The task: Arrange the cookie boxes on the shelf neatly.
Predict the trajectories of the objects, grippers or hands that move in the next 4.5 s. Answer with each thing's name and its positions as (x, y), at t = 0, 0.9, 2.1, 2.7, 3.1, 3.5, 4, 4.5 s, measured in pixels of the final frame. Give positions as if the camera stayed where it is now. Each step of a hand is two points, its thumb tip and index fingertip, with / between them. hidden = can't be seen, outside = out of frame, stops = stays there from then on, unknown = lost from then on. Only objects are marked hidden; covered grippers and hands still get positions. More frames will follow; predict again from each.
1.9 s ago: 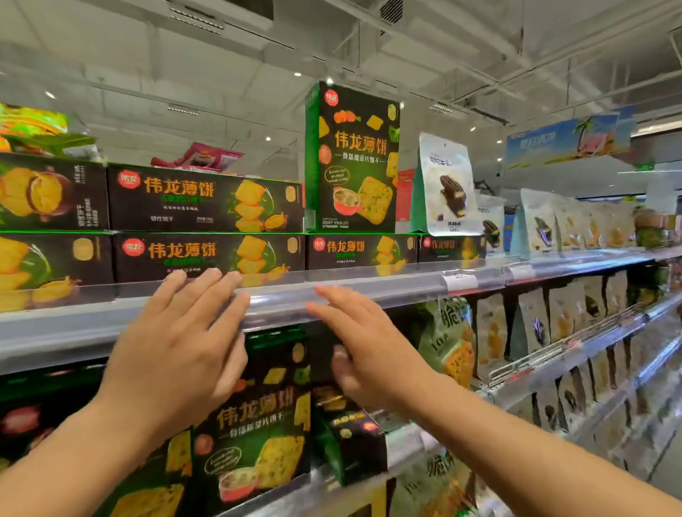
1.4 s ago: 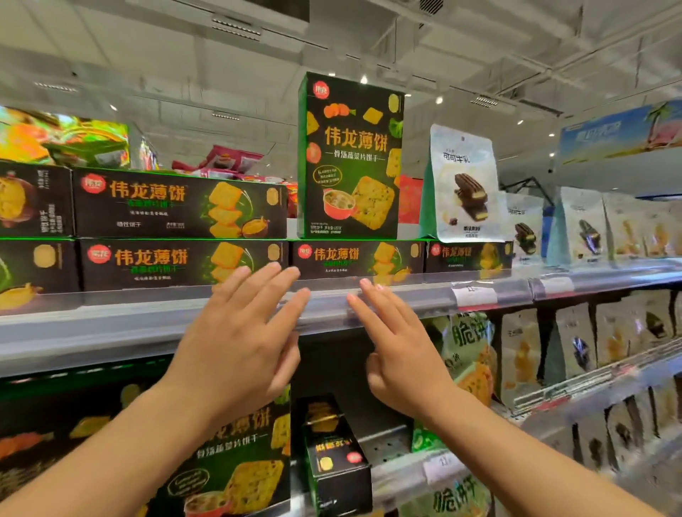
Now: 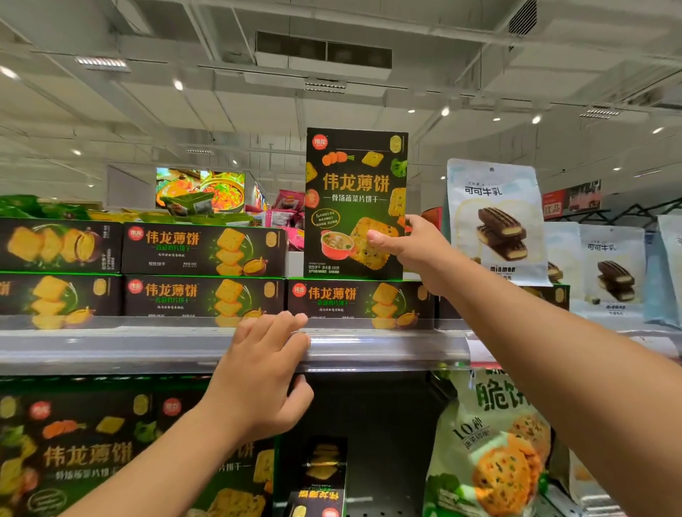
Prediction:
large green-black vegetable cracker box: (355, 205) (281, 328) (208, 386) (208, 368) (179, 365) (187, 361) (189, 361) (191, 391)
slim black cracker box: (320, 480) (320, 480) (323, 497) (393, 398) (386, 215) (373, 245) (368, 255) (356, 256)
left hand: (303, 384)/(300, 356) (246, 338)/(241, 310) (155, 379)/(176, 355) (159, 353)/(178, 338) (125, 356)/(158, 336) (139, 350)/(158, 338) (138, 352)/(157, 337) (154, 377)/(175, 351)
right hand: (364, 233)/(387, 220) (319, 379)/(341, 324) outside/(327, 459) (396, 336)/(403, 294) (333, 162)/(315, 151) (310, 226)/(291, 215) (309, 230)/(300, 229) (294, 254)/(279, 238)

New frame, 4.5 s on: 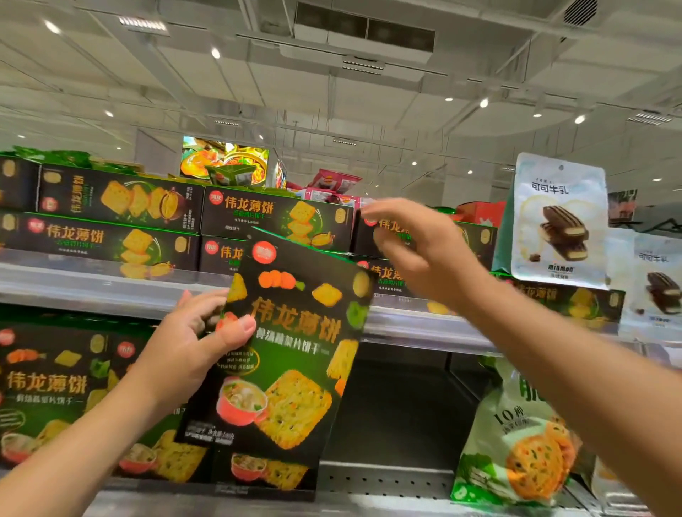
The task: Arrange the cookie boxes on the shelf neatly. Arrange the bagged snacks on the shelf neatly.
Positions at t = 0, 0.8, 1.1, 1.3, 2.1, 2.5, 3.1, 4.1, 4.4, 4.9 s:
large green-black vegetable cracker box: (279, 346) (422, 401) (414, 419) (397, 429) (375, 419) (373, 418) (395, 415) stops
pale blue cocoa milk cookie bag: (559, 222) (559, 222) (559, 222) (559, 222) (559, 222) (559, 222) (559, 222) (559, 222) (559, 220) (573, 218)
left hand: (253, 330)/(258, 310) (341, 353)/(345, 305) (330, 370)/(337, 318) (327, 366)/(337, 316) (324, 364)/(338, 317) (326, 366)/(338, 318) (411, 385)/(405, 340) (561, 332)/(546, 326) (561, 322)/(544, 320) (559, 326)/(545, 320)
right hand: (378, 231)/(362, 215) (458, 402)/(446, 327) (448, 440)/(441, 373) (425, 439)/(415, 380) (392, 375)/(385, 343) (390, 378)/(387, 341) (572, 384)/(560, 347) (626, 277)/(623, 259) (570, 245)/(577, 233) (576, 243)/(584, 237)

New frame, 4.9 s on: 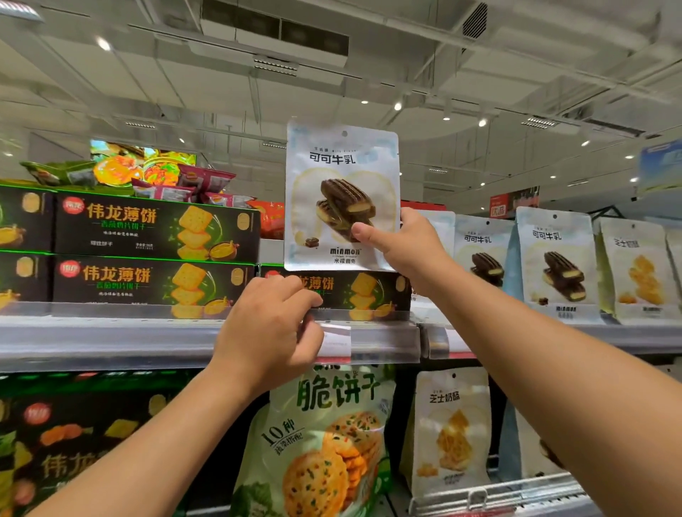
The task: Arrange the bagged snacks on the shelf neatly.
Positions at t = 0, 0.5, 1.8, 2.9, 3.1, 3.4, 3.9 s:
pale blue cocoa milk cookie bag: (342, 196) (480, 195) (452, 258) (449, 253) stops
white-yellow cheese cookie bag: (452, 432) (452, 432) (452, 432) (452, 432) (452, 432) (452, 432) (436, 430)
left hand: (310, 321)/(311, 315) (353, 321)/(350, 312) (453, 333)/(437, 315) (488, 379)/(483, 329) (510, 390)/(499, 336) (484, 439)/(470, 381) (445, 397)/(428, 368)
right hand: (354, 225)/(368, 218) (488, 232)/(505, 218) (470, 289)/(488, 277) (581, 375)/(564, 336) (589, 362)/(579, 324) (578, 367)/(577, 329) (578, 365)/(576, 329)

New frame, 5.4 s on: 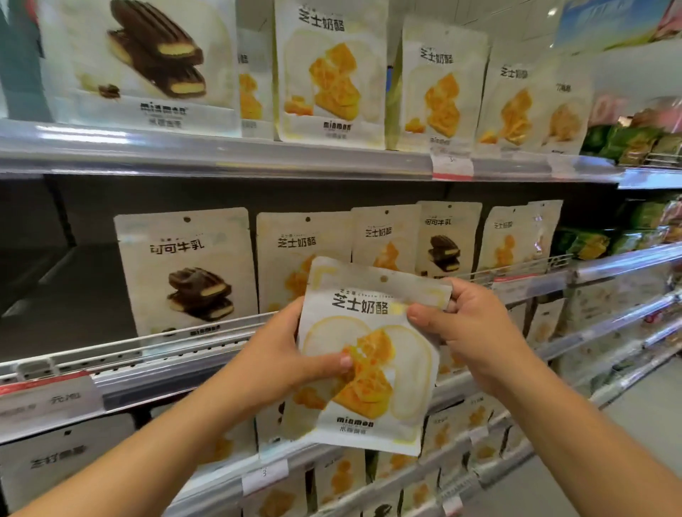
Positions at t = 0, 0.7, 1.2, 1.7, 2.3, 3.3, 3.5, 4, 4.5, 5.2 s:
white-yellow cheese cookie bag: (365, 357) (526, 320) (517, 288) (525, 283) (533, 267) (455, 236) (448, 234) (445, 247) (458, 243) (486, 246)
pale blue cocoa milk cookie bag: (447, 243) (447, 243) (447, 243) (446, 248) (523, 212) (466, 284) (466, 278) (468, 275) (471, 277) (430, 361)
left hand: (355, 364)/(344, 303) (535, 318)/(526, 281) (489, 222)/(485, 217) (446, 216)/(435, 207) (513, 179)/(503, 183) (456, 236)/(449, 239) (458, 231)/(451, 235) (458, 230)/(455, 235) (458, 236)/(462, 238) (406, 333)/(375, 306)
right hand: (408, 312)/(407, 292) (575, 274)/(571, 258) (541, 251)/(553, 249) (543, 248)/(553, 244) (553, 234)/(560, 230) (476, 201)/(478, 199) (469, 200)/(463, 194) (455, 218)/(449, 211) (464, 216)/(452, 199) (410, 304)/(413, 309)

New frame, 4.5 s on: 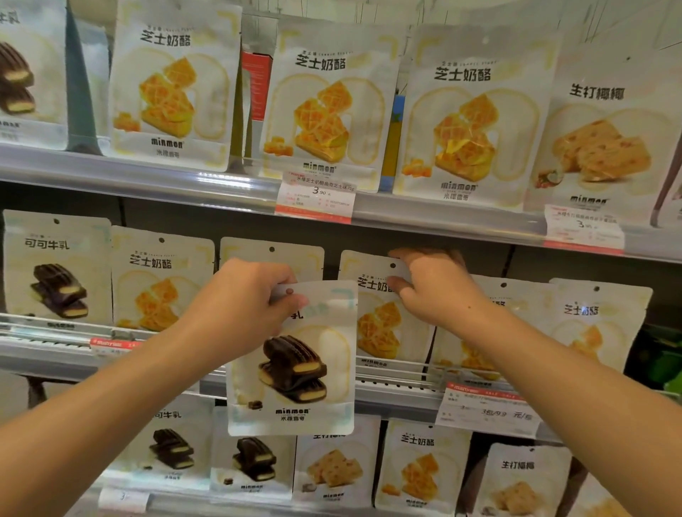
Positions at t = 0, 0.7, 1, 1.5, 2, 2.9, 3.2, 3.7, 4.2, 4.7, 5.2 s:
pale blue cocoa milk cookie bag: (292, 359) (155, 454) outside outside outside outside outside outside outside outside hidden
left hand: (305, 294)/(297, 298) (118, 399)/(85, 348) outside outside outside outside outside outside outside outside outside
right hand: (387, 274)/(389, 249) (179, 365)/(197, 374) (19, 377)/(37, 386) outside outside outside/(9, 212) outside outside outside outside outside

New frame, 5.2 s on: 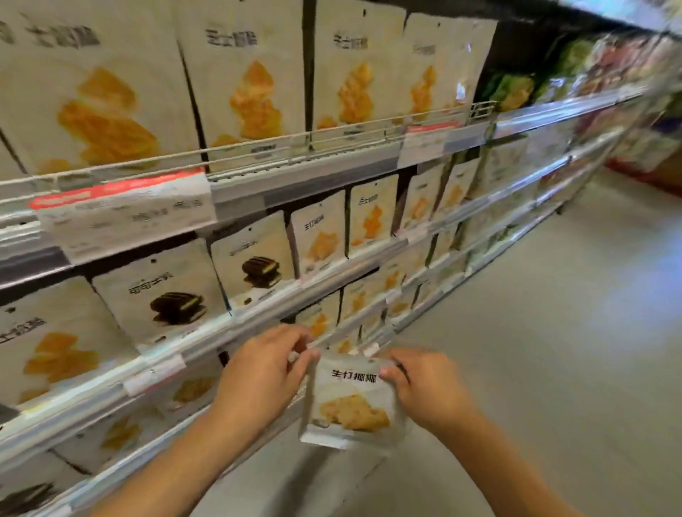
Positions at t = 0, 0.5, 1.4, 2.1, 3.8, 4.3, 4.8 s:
white coconut cookie bag: (353, 403) (456, 322) (441, 242) (454, 236) (380, 212) (382, 218) (416, 199)
white-yellow cheese cookie bag: (372, 215) (372, 215) (380, 217) (401, 231) (368, 317) (368, 309) (386, 311)
left hand: (317, 348)/(315, 341) (397, 262)/(401, 262) (384, 194)/(374, 192) (402, 199)/(405, 199) (360, 292)/(368, 290) (362, 286)/(368, 281) (380, 287)/(385, 288)
right hand: (380, 364)/(390, 379) (486, 282)/(489, 292) (462, 213)/(460, 215) (464, 208)/(466, 209) (381, 191)/(395, 191) (383, 193)/(385, 191) (412, 273)/(381, 262)

